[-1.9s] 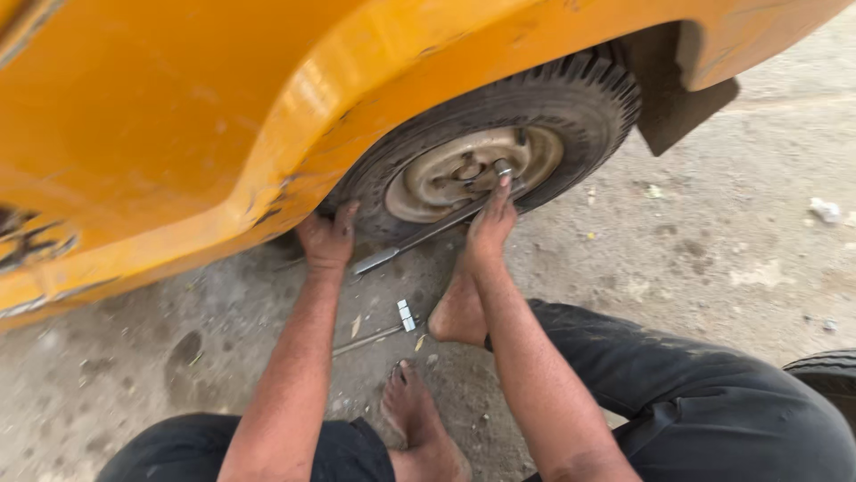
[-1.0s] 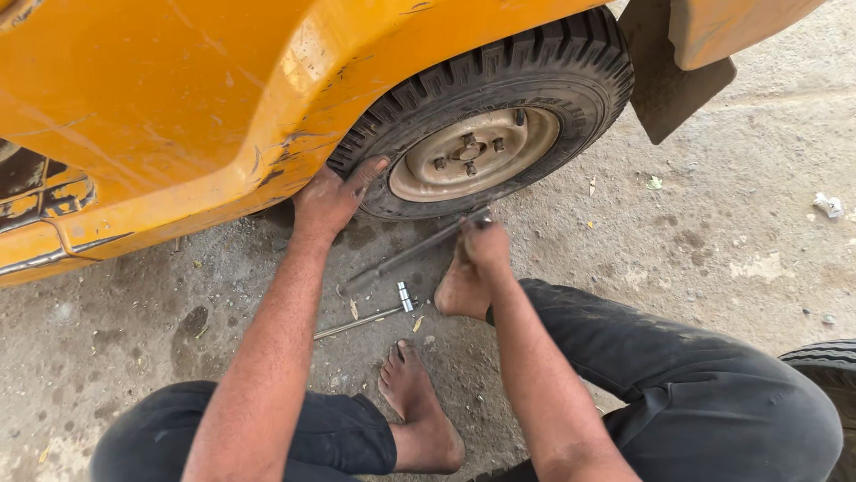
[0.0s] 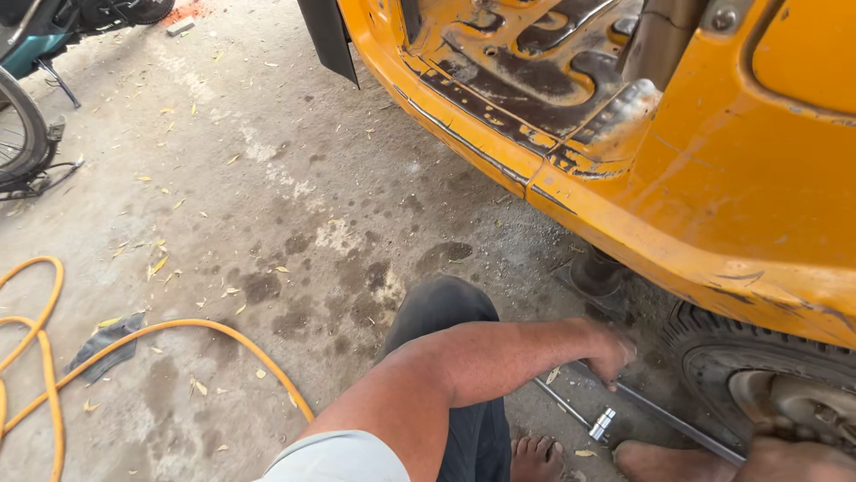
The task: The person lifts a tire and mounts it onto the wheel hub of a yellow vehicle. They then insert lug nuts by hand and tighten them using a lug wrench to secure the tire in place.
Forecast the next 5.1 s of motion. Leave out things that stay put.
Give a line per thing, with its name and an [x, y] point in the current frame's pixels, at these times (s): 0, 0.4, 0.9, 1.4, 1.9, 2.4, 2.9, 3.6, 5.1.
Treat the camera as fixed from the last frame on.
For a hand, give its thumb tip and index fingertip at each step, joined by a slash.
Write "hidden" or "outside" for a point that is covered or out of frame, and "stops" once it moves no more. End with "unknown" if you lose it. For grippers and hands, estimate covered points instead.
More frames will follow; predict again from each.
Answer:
long metal lug wrench: [663, 415] [701, 441] stops
left hand: [609, 399]/[615, 369] [614, 398]/[619, 366] [656, 442]/[697, 425] outside/[805, 474] [708, 462]/[740, 444] [691, 446]/[725, 425] [694, 448]/[719, 430] [691, 446]/[720, 428] [683, 441]/[710, 420]
right hand: [814, 409]/[776, 401] [815, 410]/[778, 400] outside/[812, 410] outside/[825, 422] outside/[816, 442] outside/[821, 451] outside/[819, 449] outside/[835, 454] [851, 470]/[802, 441]

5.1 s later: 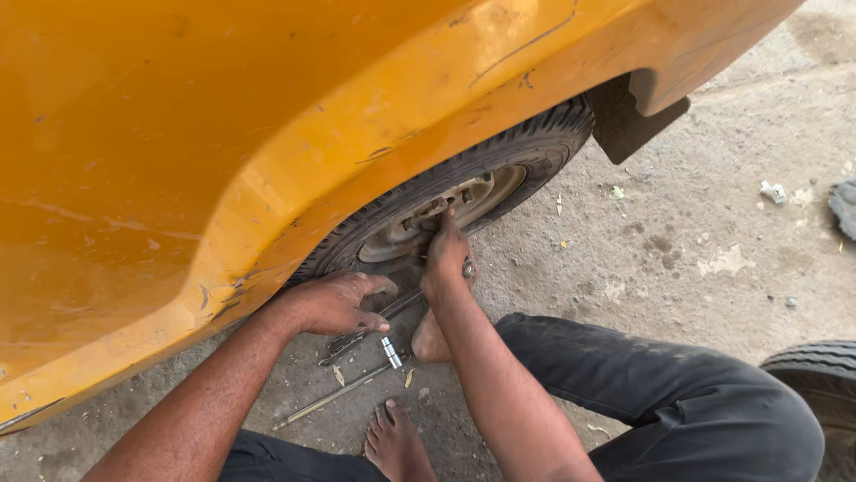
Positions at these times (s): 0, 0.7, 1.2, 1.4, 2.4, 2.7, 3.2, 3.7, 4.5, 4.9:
left hand: [385, 332]/[387, 286] [382, 334]/[384, 287] [384, 334]/[382, 284] [382, 335]/[382, 286] [383, 335]/[385, 291] [382, 336]/[383, 289] [383, 333]/[385, 287] [382, 329]/[384, 283] [421, 234]/[411, 217] [416, 258]/[408, 243]
right hand: [450, 208]/[426, 223] [453, 208]/[433, 219] [453, 211]/[429, 225] [454, 210]/[430, 220] [454, 211]/[431, 222] [455, 210]/[430, 223] [453, 210]/[429, 226] [451, 209]/[430, 221] [443, 186]/[424, 191] [448, 188]/[427, 189]

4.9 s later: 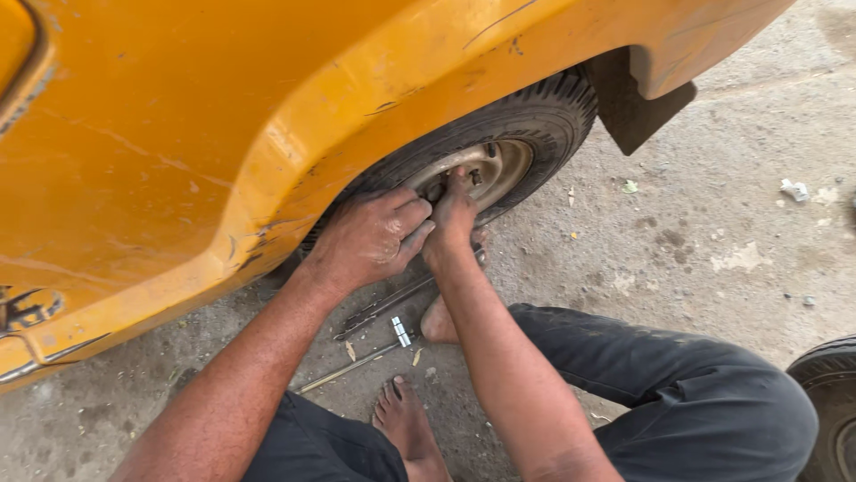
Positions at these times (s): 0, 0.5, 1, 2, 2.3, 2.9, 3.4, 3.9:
left hand: [426, 232]/[419, 217] [415, 249]/[419, 229] [405, 266]/[408, 243] [402, 270]/[403, 248] [404, 270]/[404, 250] stops
right hand: [460, 171]/[441, 173] [450, 174]/[446, 182] [451, 172]/[447, 186] [448, 174]/[448, 191] [446, 174]/[450, 182] [448, 175]/[448, 188] [451, 175]/[444, 191] [456, 172]/[440, 191]

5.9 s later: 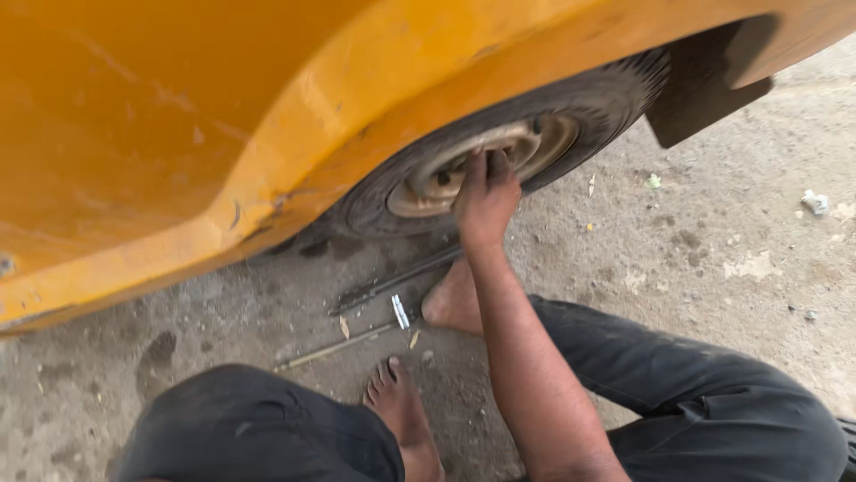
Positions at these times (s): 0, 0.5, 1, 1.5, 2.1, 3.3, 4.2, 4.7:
left hand: outside [435, 341]/[451, 322] [422, 313]/[418, 285] [393, 286]/[395, 258] [366, 269]/[367, 240] [364, 278]/[364, 249] [367, 283]/[372, 243] [358, 283]/[361, 253]
right hand: [479, 144]/[469, 158] [510, 154]/[515, 155] [522, 151]/[501, 186] [505, 154]/[514, 147] [508, 151]/[494, 170] [514, 145]/[498, 162] [501, 152]/[501, 162] [510, 153]/[490, 170]

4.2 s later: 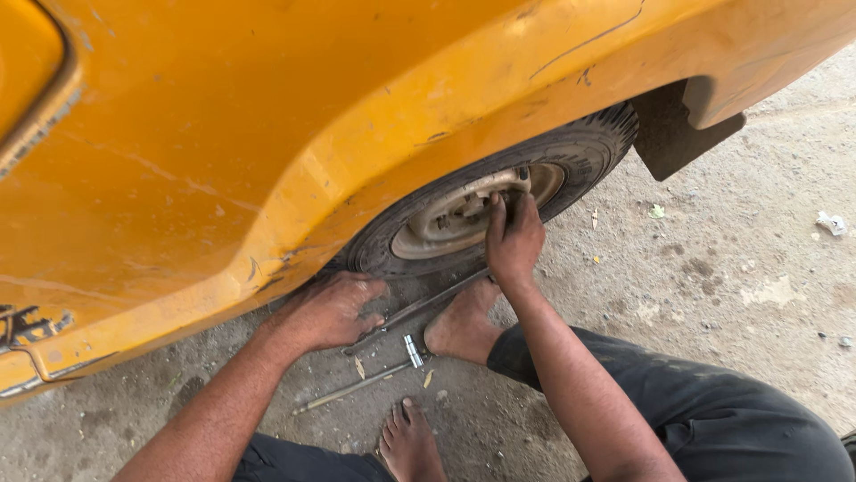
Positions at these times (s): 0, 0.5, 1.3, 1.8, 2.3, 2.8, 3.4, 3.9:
left hand: [380, 323]/[383, 285] [371, 324]/[374, 295] [379, 324]/[384, 288] [376, 326]/[380, 289] [379, 333]/[380, 301] [372, 340]/[371, 305] stops

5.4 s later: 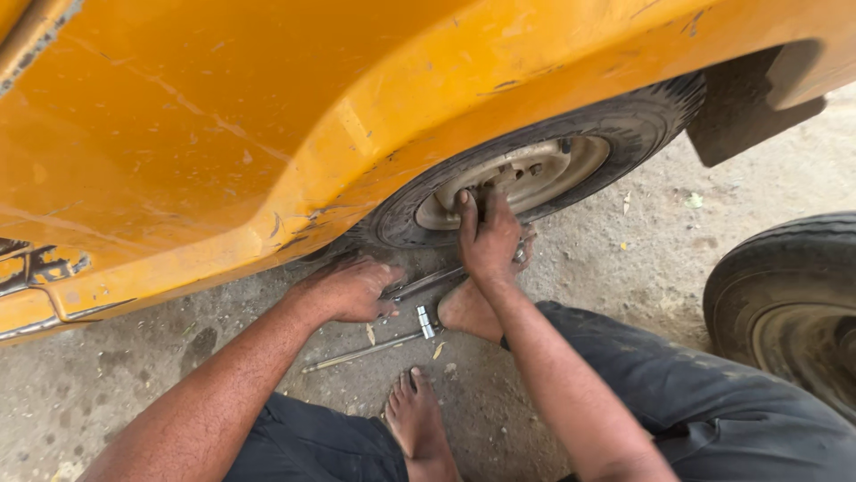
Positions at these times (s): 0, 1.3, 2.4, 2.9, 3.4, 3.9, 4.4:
right hand: [464, 193]/[471, 200] [472, 189]/[469, 198] [475, 187]/[468, 204] [477, 186]/[471, 198] [475, 188]/[471, 201] [471, 186]/[468, 198] [527, 185]/[525, 187]

